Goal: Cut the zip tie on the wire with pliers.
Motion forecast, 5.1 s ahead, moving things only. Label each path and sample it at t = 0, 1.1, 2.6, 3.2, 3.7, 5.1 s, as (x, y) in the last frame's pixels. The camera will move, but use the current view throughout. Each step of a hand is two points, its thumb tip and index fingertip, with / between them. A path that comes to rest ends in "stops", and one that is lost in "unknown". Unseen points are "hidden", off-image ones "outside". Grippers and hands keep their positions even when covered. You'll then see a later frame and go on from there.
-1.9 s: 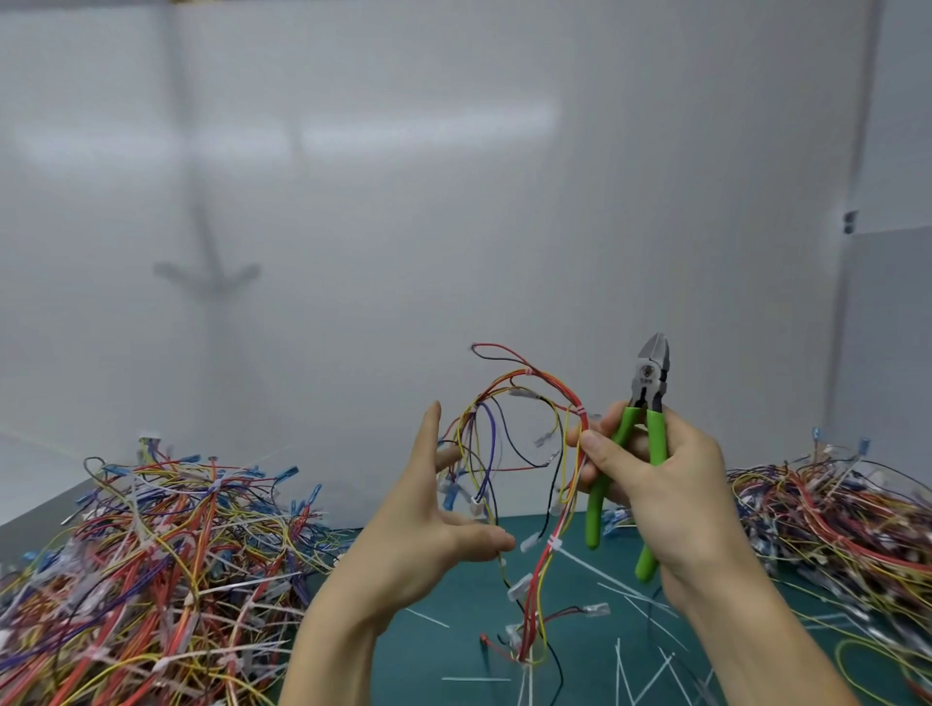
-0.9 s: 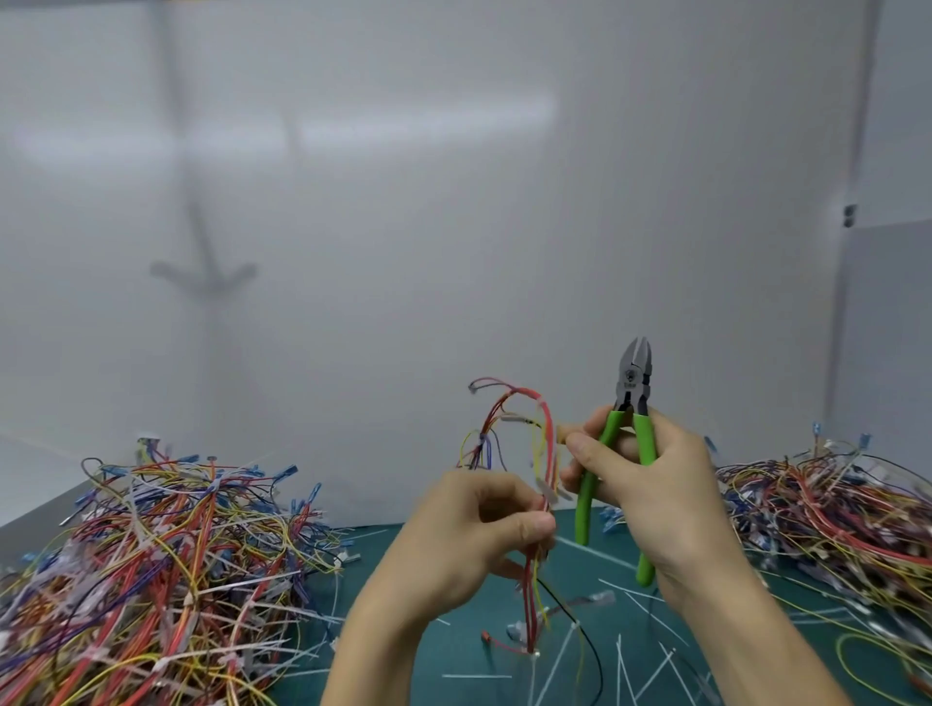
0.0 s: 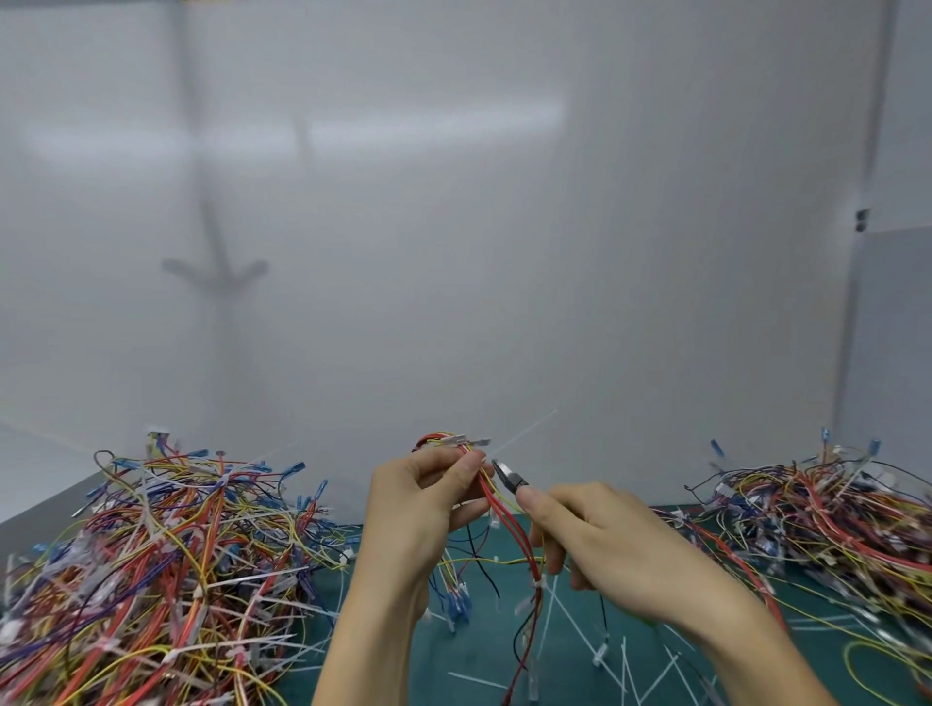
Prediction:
green-handled cutting pliers: (542, 509) (543, 506) (545, 508) (558, 537) (570, 502) (577, 486)
multicolored wire harness: (478, 488) (486, 484) (487, 486) (486, 485) (475, 483) (456, 449)
left hand: (478, 452)/(486, 457) (487, 461)/(499, 469) (486, 462)/(499, 469) (487, 462)/(497, 468) (470, 446)/(482, 452) (502, 467)/(451, 401)
right hand: (518, 483)/(538, 548) (516, 476)/(554, 529) (517, 477)/(562, 545) (521, 471)/(541, 557) (507, 505)/(540, 528) (529, 463)/(566, 508)

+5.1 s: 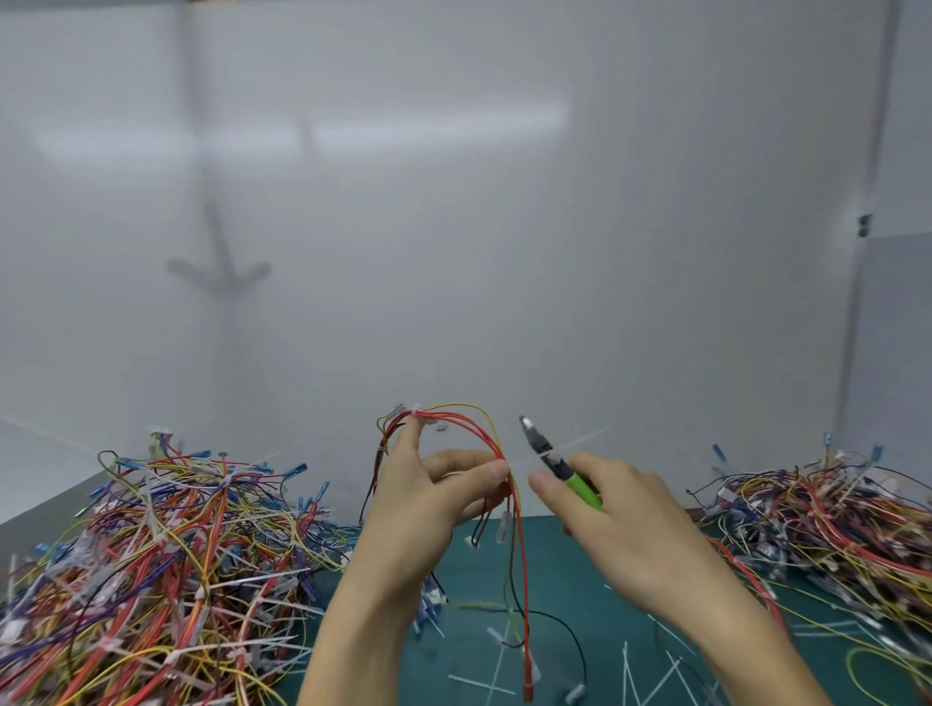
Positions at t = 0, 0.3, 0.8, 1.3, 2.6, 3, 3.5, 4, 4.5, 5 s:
green-handled cutting pliers: (580, 489) (569, 506) (570, 506) (568, 505) (582, 493) (598, 470) (635, 449) (565, 502) (578, 524) (565, 580)
multicolored wire harness: (459, 451) (442, 449) (441, 447) (445, 448) (453, 445) (480, 430) (503, 415) (491, 478) (457, 495) (474, 479)
left hand: (504, 470)/(454, 404) (488, 455)/(419, 396) (484, 448)/(424, 392) (493, 457)/(432, 397) (506, 457)/(437, 396) (514, 452)/(490, 420) (512, 533)/(517, 532) (435, 426)/(484, 467) (470, 475)/(471, 452) (484, 479)/(485, 443)
right hand: (531, 466)/(568, 511) (525, 474)/(564, 524) (521, 477)/(571, 526) (520, 477)/(558, 526) (523, 465)/(544, 515) (541, 467)/(548, 488) (582, 439)/(580, 449) (515, 515)/(519, 515) (559, 529)/(553, 532) (562, 596)/(557, 594)

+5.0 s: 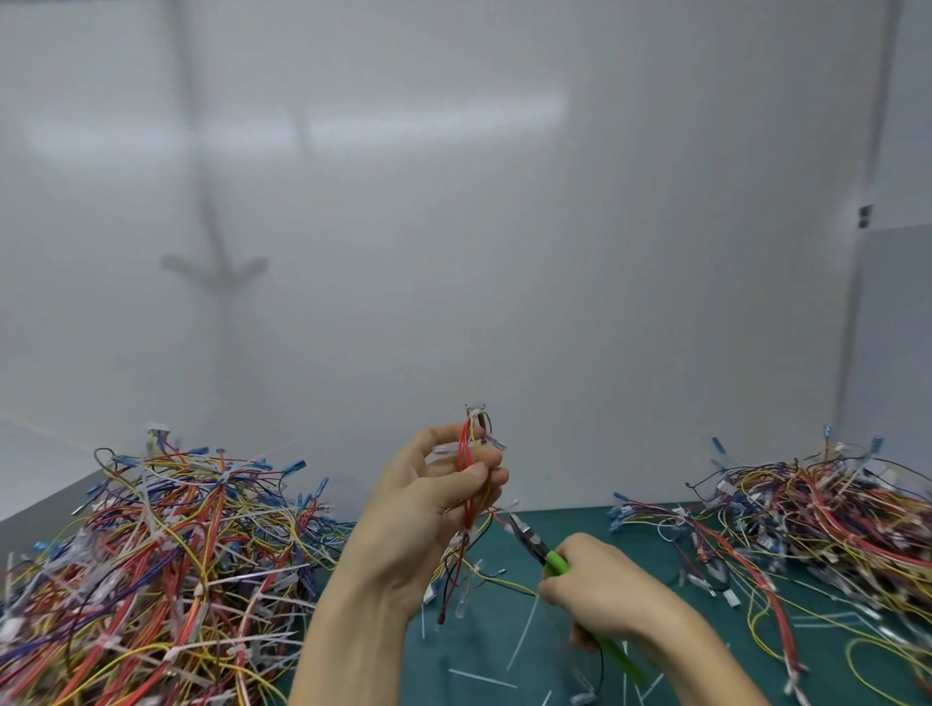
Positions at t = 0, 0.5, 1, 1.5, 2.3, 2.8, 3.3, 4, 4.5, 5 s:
green-handled cutting pliers: (565, 574) (560, 564) (600, 502) (591, 476) (592, 475) (566, 503) (576, 497) (580, 501) (576, 505) (583, 491)
multicolored wire harness: (473, 473) (479, 469) (482, 491) (469, 516) (462, 510) (449, 511) (456, 509) (453, 510) (454, 512) (439, 518)
left hand: (484, 473)/(484, 437) (494, 491)/(496, 441) (416, 407)/(443, 418) (472, 477)/(478, 450) (492, 427)/(492, 447) (473, 419)/(486, 430) (491, 425)/(498, 437) (492, 435)/(499, 441) (494, 441)/(500, 444) (406, 397)/(469, 429)
right hand: (563, 589)/(558, 588) (541, 574)/(539, 579) (548, 486)/(542, 496) (541, 452)/(522, 463) (545, 433)/(550, 477) (524, 478)/(564, 512) (524, 469)/(578, 509) (525, 474)/(586, 514) (518, 481)/(585, 531) (537, 460)/(578, 511)

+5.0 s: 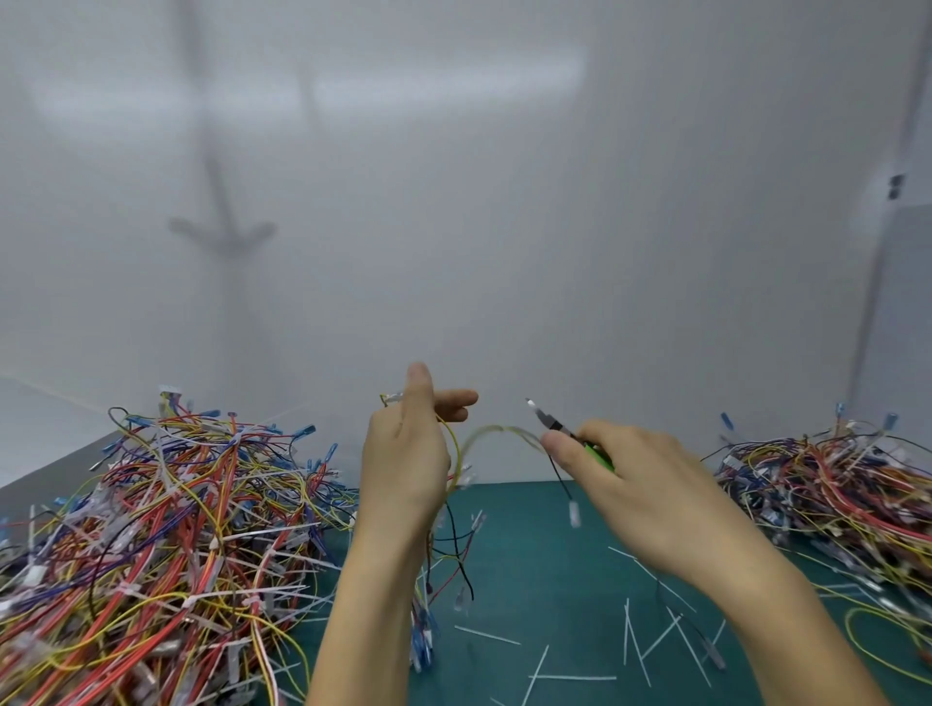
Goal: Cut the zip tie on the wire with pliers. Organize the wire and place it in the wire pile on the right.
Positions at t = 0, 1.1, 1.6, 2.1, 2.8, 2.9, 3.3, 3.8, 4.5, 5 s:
green-handled cutting pliers: (596, 454) (643, 591) (628, 598) stops
multicolored wire harness: (449, 480) (480, 484) (572, 441) (574, 432) (540, 473) (546, 473) (585, 470) (607, 441) (601, 446) (586, 451)
left hand: (417, 360)/(480, 394) (505, 410)/(560, 416) (583, 525)/(625, 555) (527, 533)/(553, 466) (492, 373)/(489, 374) (510, 385)/(487, 374) (546, 394)/(568, 380) (482, 410)/(493, 386) (542, 433)/(547, 441) (541, 420)/(539, 411)
right hand: (548, 425)/(587, 477) (542, 543)/(565, 535) (612, 377)/(527, 421) (567, 412)/(564, 400) (555, 511)/(533, 500) (572, 506)/(546, 505) (540, 412)/(536, 409) (614, 359)/(599, 347) (604, 374)/(587, 357) (595, 390)/(586, 378)

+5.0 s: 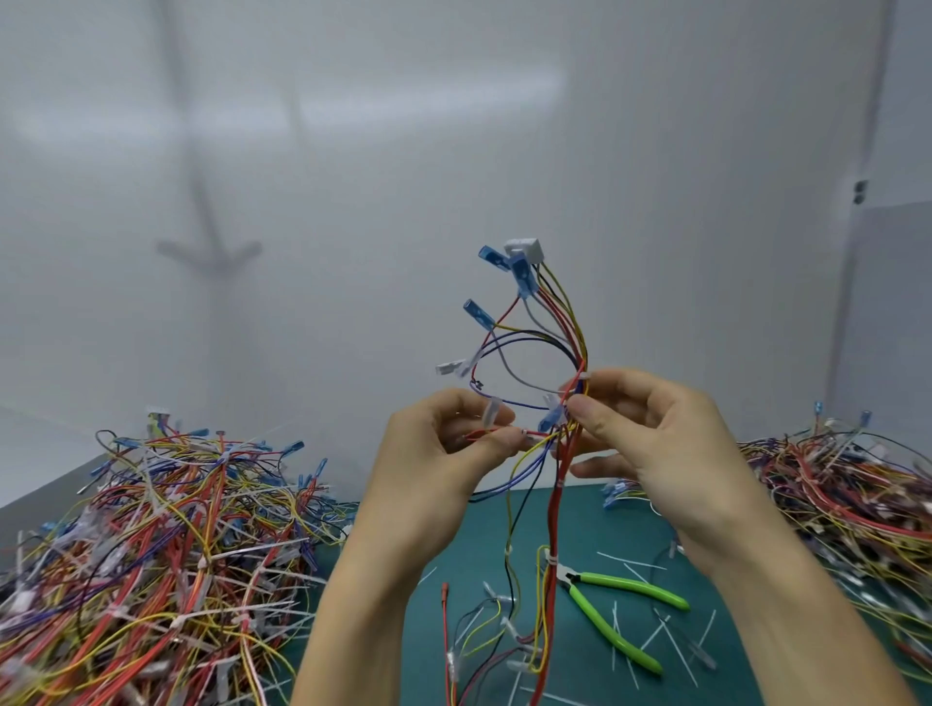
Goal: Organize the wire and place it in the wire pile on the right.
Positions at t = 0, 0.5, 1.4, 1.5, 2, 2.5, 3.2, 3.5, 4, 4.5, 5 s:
multicolored wire harness: (562, 459) (558, 460) (545, 461) (538, 455) (491, 469) (523, 458) (565, 429) (578, 435) (584, 434) (582, 431) (569, 429)
left hand: (518, 430)/(516, 421) (522, 449)/(528, 432) (577, 474)/(562, 469) (558, 462)/(553, 463) (494, 428)/(508, 415) (510, 417)/(517, 408) (541, 472)/(548, 486) (476, 429)/(491, 436) (478, 434)/(492, 440) (565, 484)/(561, 509) (540, 508)/(543, 501)
right hand: (569, 399)/(560, 388) (567, 401)/(558, 387) (555, 392)/(561, 383) (552, 396)/(552, 379) (530, 427)/(525, 428) (513, 436)/(510, 428) (569, 396)/(555, 383) (587, 391)/(576, 380) (596, 385)/(582, 373) (597, 376)/(594, 361) (582, 380)/(575, 368)

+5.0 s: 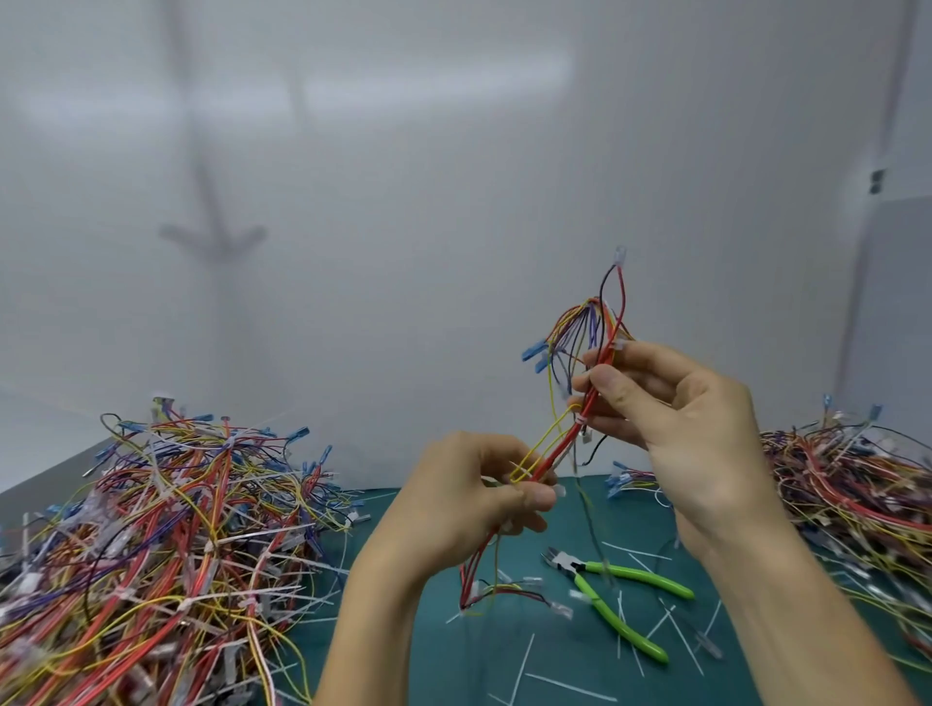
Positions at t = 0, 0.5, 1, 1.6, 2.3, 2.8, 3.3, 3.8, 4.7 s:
multicolored wire harness: (581, 416) (618, 391) (614, 387) (610, 397) (534, 453) (532, 459) (583, 444) (593, 416) (618, 400)
left hand: (550, 496)/(554, 489) (501, 550)/(506, 544) (449, 424)/(471, 440) (450, 422)/(472, 426) (486, 369)/(489, 375) (507, 399)/(460, 381) (529, 428)/(519, 388) (575, 501)/(565, 497) (504, 523)/(484, 537)
right hand: (596, 367)/(590, 354) (642, 340)/(641, 323) (652, 343)/(647, 326) (636, 352)/(627, 338) (525, 455)/(508, 447) (524, 423)/(534, 360) (564, 384)/(544, 377) (598, 354)/(581, 338) (642, 337)/(621, 324)

